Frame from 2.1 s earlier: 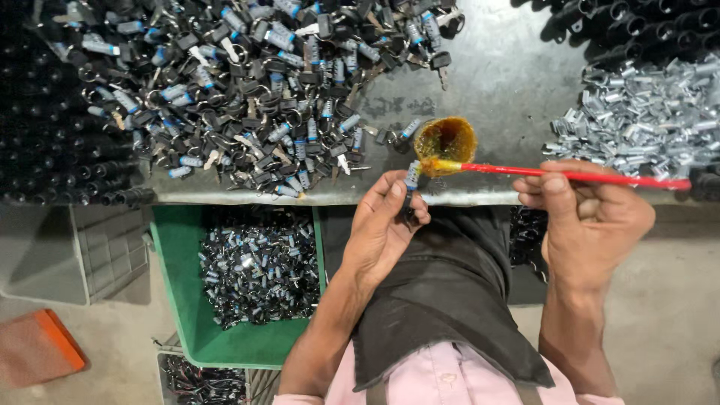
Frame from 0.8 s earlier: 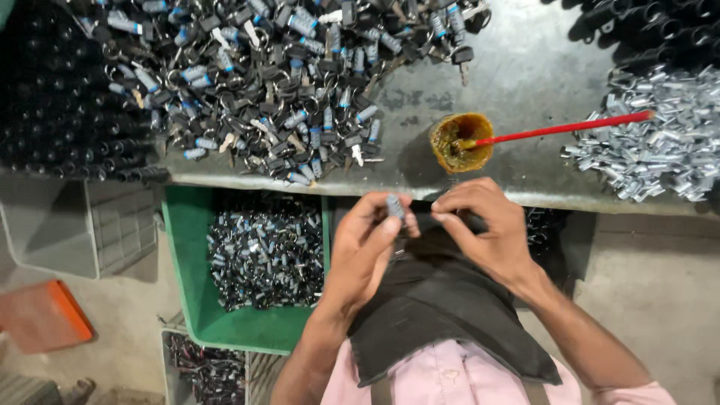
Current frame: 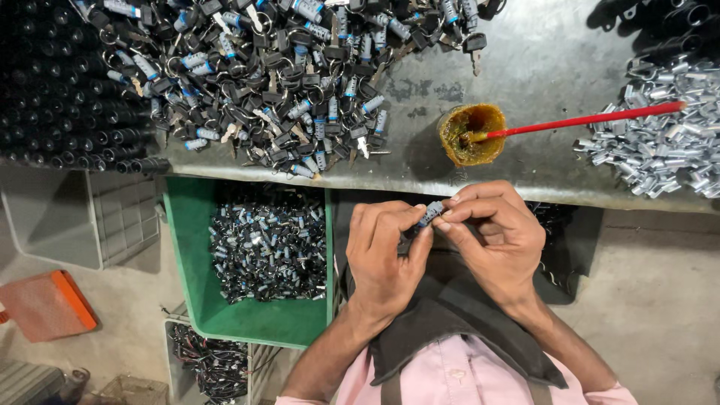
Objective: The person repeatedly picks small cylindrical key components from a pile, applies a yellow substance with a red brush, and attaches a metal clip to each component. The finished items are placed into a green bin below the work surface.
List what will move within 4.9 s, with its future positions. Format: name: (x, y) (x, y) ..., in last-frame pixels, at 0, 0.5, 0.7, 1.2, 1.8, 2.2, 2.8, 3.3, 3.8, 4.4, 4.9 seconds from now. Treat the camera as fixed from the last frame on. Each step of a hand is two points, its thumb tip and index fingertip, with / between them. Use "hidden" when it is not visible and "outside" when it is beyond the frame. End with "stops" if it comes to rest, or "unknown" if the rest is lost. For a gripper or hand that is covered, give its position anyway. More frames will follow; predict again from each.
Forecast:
red brush: (574, 121) (574, 121) (570, 118) (609, 175) (575, 138) (575, 138) (575, 138) (575, 138) (575, 138) (580, 141) (621, 181)
lock cylinder with key: (428, 216) (438, 225) (432, 180) (442, 167) hidden hidden hidden hidden hidden hidden hidden
lock cylinder with key: (379, 124) (379, 124) (379, 124) (379, 124) (379, 124) (372, 149) (362, 188) (423, 211) (424, 220) (434, 166) (425, 179)
lock cylinder with key: (371, 106) (371, 106) (371, 106) (371, 106) (371, 106) (392, 109) (398, 88) stops
left hand: (427, 225)/(418, 212) (435, 223)/(422, 211) (427, 196)/(419, 184) (438, 178)/(429, 170) (350, 207)/(344, 199) (394, 140)/(388, 129) (359, 192)/(374, 171) (415, 220)/(424, 207) (415, 224)/(428, 216) (419, 170)/(427, 164) (418, 191)/(430, 175)
right hand: (444, 222)/(452, 214) (483, 213)/(516, 162) (537, 141)/(556, 113) (577, 159)/(576, 156) (463, 192)/(465, 169) (450, 195)/(456, 165) (433, 203)/(431, 187) (436, 221)/(441, 212) (434, 230)/(445, 220) (577, 143)/(582, 132) (609, 162)/(611, 163)

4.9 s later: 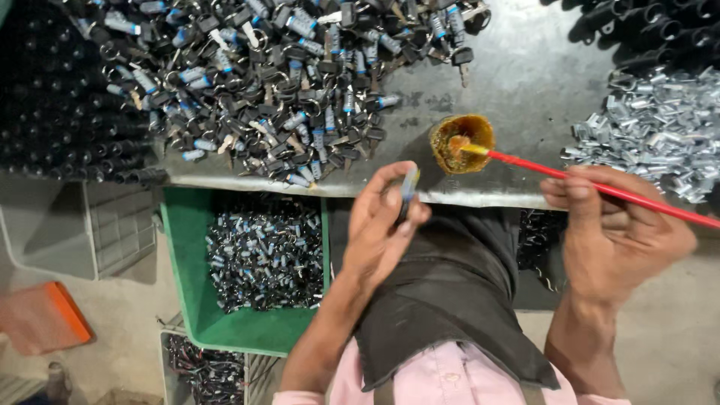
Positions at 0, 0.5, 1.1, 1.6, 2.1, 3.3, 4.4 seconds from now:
red brush: (591, 186) (566, 136) stops
lock cylinder with key: (387, 101) (374, 107) (393, 142) hidden hidden (419, 213) (439, 217)
black key with ring: hidden hidden (448, 230) (438, 263) outside hidden hidden
left hand: (403, 200)/(415, 185) (386, 119)/(386, 104) (402, 153)/(385, 129) (366, 142)/(360, 104) (328, 157)/(339, 160) (418, 221)/(432, 204) (426, 225)/(435, 211)
right hand: (579, 168)/(582, 168) (466, 219)/(467, 204) (426, 231)/(418, 207) (427, 236)/(402, 234) outside (500, 209)/(501, 185) (498, 205)/(531, 157)

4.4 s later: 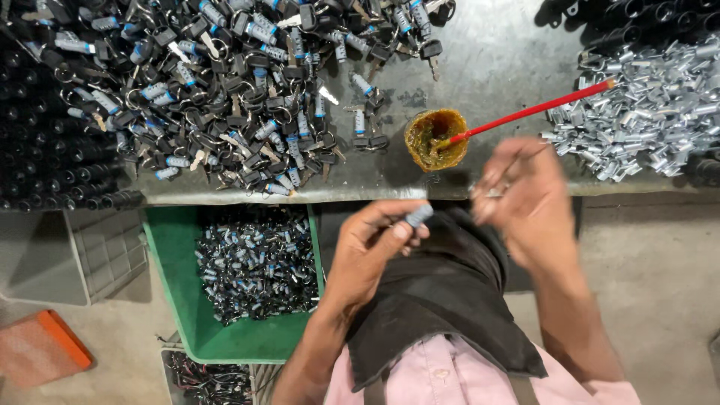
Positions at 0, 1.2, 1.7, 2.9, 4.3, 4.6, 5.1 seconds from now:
red brush: (523, 114) (523, 114) (523, 114) (523, 114) (523, 114) (533, 157) (556, 176)
lock cylinder with key: (360, 125) (360, 125) (317, 207) (402, 220) (379, 216) (394, 177) (399, 166)
left hand: (405, 226)/(415, 210) (356, 148)/(338, 146) (316, 201)/(335, 192) (394, 230)/(400, 216) (371, 219)/(377, 206) (382, 184)/(389, 174) (383, 177)/(395, 170)
right hand: (473, 201)/(502, 150) (432, 196)/(435, 177) (401, 210)/(404, 169) (413, 229)/(418, 224) (467, 206)/(525, 161) (531, 155)/(535, 147) (569, 170)/(559, 171)

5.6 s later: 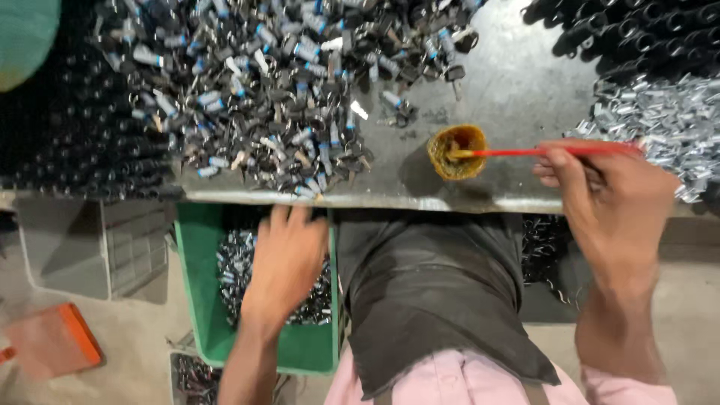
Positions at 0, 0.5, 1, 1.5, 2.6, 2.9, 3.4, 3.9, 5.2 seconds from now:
red brush: (546, 152) (548, 138) (548, 138) (548, 138) (548, 138) (548, 138) (548, 138) (550, 181) (539, 151)
lock cylinder with key: (394, 100) (379, 115) (397, 217) (413, 225) (420, 214) (422, 220) (409, 198) (417, 180) hidden
left hand: (341, 232)/(343, 221) (377, 127)/(374, 112) (408, 220)/(417, 216) (428, 233)/(427, 235) (416, 225)/(419, 210) (417, 229)/(422, 216) (402, 212)/(405, 199) (403, 186)/(413, 182) (324, 176)/(336, 170)
right hand: (549, 160)/(552, 151) (455, 223)/(451, 200) (453, 219)/(452, 210) (441, 242)/(444, 233) (431, 225)/(439, 218) (434, 230)/(441, 223) (518, 166)/(545, 134) (548, 178)/(549, 170) (566, 182)/(568, 162)

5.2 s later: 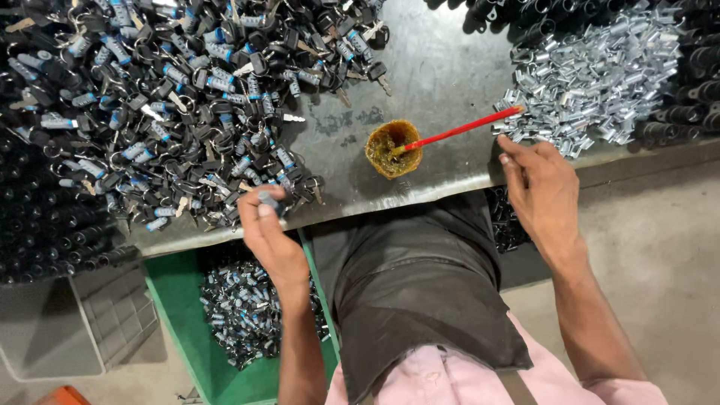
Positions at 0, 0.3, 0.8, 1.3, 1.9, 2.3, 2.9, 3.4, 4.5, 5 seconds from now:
red brush: (456, 132) (456, 132) (456, 132) (456, 132) (456, 132) (456, 132) (463, 137) (498, 167) (472, 128) (472, 128)
lock cylinder with key: (269, 200) (315, 189) (363, 227) (393, 223) (374, 224) (387, 226) (374, 210) (372, 195) hidden hidden
black key with ring: (312, 186) (312, 186) (312, 186) (312, 186) (312, 186) (312, 186) (312, 186) (312, 186) (393, 245) hidden
left hand: (270, 205)/(281, 196) (309, 197)/(322, 191) (358, 231)/(366, 220) (387, 233)/(399, 227) (370, 230)/(384, 213) (378, 233)/(389, 218) (365, 222)/(370, 210) (359, 202)/(370, 194) (336, 222)/(332, 217) (333, 171)/(320, 154)
right hand: (504, 157)/(502, 137) (489, 198)/(500, 157) (478, 206)/(483, 203) (418, 224)/(416, 216) (397, 238)/(401, 228) (401, 234)/(403, 227) (455, 154)/(467, 126) (500, 159)/(498, 159) (392, 235)/(376, 237) (698, 18)/(671, 9)

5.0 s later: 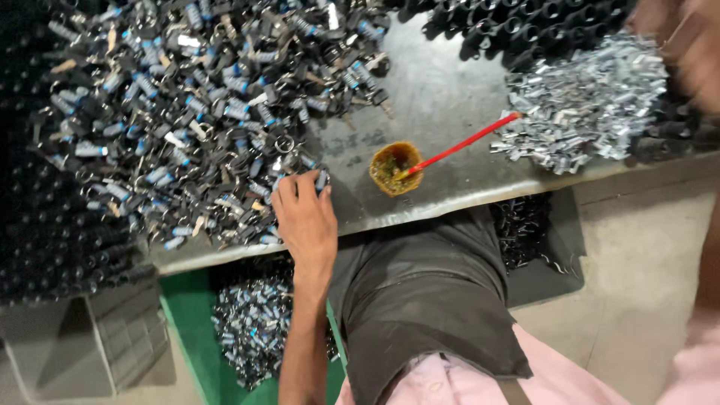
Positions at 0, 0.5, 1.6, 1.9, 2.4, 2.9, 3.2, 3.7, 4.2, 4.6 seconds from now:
red brush: (456, 147) (456, 147) (456, 147) (456, 147) (456, 147) (456, 147) (454, 155) (492, 183) (476, 147) (476, 147)
lock cylinder with key: (282, 200) (283, 201) (356, 240) (345, 216) (367, 230) (380, 239) (363, 212) (364, 211) hidden hidden
lock cylinder with key: hidden hidden (294, 193) (294, 193) (294, 193) (294, 193) (294, 193) (294, 193) (294, 193) (318, 207)
left hand: (327, 190)/(315, 173) (293, 205)/(283, 196) (373, 239)/(376, 242) (354, 217)/(350, 216) (368, 238)/(374, 226) (372, 245)/(382, 230) (360, 223)/(364, 213) (355, 222)/(364, 212) (286, 275)/(276, 272) (320, 212)/(309, 207)

